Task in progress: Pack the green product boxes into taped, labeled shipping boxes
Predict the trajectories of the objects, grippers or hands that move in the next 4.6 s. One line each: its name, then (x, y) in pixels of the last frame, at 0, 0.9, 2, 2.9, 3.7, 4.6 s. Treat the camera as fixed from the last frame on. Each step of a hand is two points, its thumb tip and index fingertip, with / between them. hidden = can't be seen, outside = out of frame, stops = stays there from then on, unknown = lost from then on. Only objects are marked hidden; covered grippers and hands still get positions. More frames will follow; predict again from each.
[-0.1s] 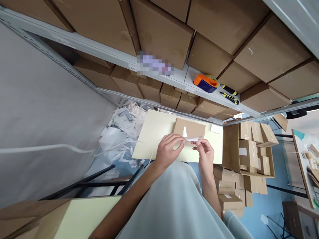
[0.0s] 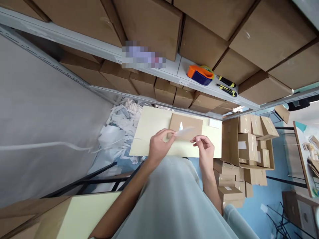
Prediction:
white shipping label: (185, 132) (200, 138) (187, 127) stops
left hand: (177, 134)/(176, 135) (199, 141)/(195, 142) (189, 131)/(185, 135) (183, 128)/(184, 125) (183, 132)/(185, 124) (176, 130)/(178, 122)
right hand: (196, 137)/(194, 140) (207, 138)/(205, 140) (191, 123)/(190, 124) (189, 125)/(190, 122) (188, 132)/(190, 125) (194, 133)/(196, 126)

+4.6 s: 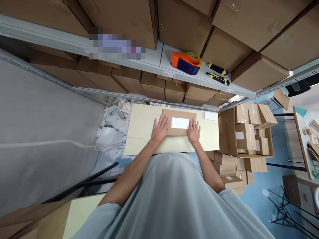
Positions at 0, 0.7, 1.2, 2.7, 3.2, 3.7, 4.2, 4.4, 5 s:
small taped cardboard shipping box: (178, 123) (178, 123) (178, 123) (176, 126) (176, 126) (176, 126) (175, 128) (177, 133) (203, 174)
left hand: (168, 126)/(169, 117) (172, 127)/(174, 118) (167, 127)/(167, 119) (161, 125)/(161, 125) (161, 125)/(161, 125) (161, 125)/(160, 124) (159, 125)/(160, 124) (161, 129)/(163, 127) (192, 158)/(195, 152)
right hand: (188, 127)/(190, 120) (187, 126)/(189, 119) (190, 127)/(193, 120) (191, 129)/(194, 124) (193, 129)/(195, 125) (193, 130)/(195, 125) (192, 130)/(192, 128) (194, 135)/(193, 133) (212, 187)/(209, 183)

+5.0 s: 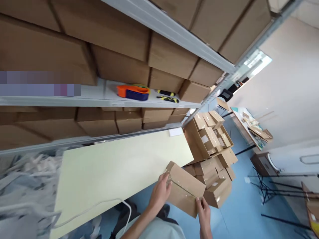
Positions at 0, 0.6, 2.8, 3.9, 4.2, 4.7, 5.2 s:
small taped cardboard shipping box: (184, 189) (233, 230) (221, 135) (218, 138) stops
left hand: (169, 181)/(171, 174) (228, 213)/(225, 204) unknown
right hand: (198, 198)/(195, 197) outside (231, 143)/(226, 143) (250, 189)/(241, 183) (239, 187)/(235, 180) (219, 149)/(227, 144) (214, 147)/(221, 140)

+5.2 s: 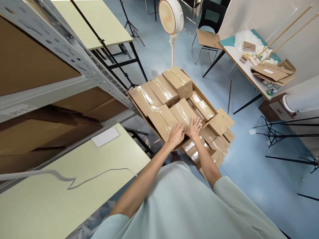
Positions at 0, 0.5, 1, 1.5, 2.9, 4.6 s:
left hand: (183, 132)/(184, 125) (178, 134)/(180, 126) (175, 135)/(176, 128) (168, 141)/(170, 134) unknown
right hand: (183, 132)/(193, 118) (190, 129)/(198, 114) (181, 133)/(189, 116) (182, 133)/(190, 118) unknown

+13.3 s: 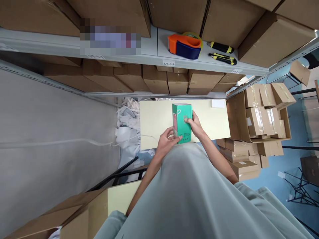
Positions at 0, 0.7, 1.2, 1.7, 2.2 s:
green and pink product box: (182, 123) (173, 129) (174, 135) (183, 135) (192, 130)
left hand: (182, 137)/(177, 128) (168, 145)/(165, 134) (174, 153)/(170, 139) (184, 151)/(176, 140) (191, 145)/(180, 134)
right hand: (183, 117)/(184, 111) (176, 129)/(189, 114) (175, 135)/(181, 117) (185, 133)/(184, 118) (191, 129)/(195, 112)

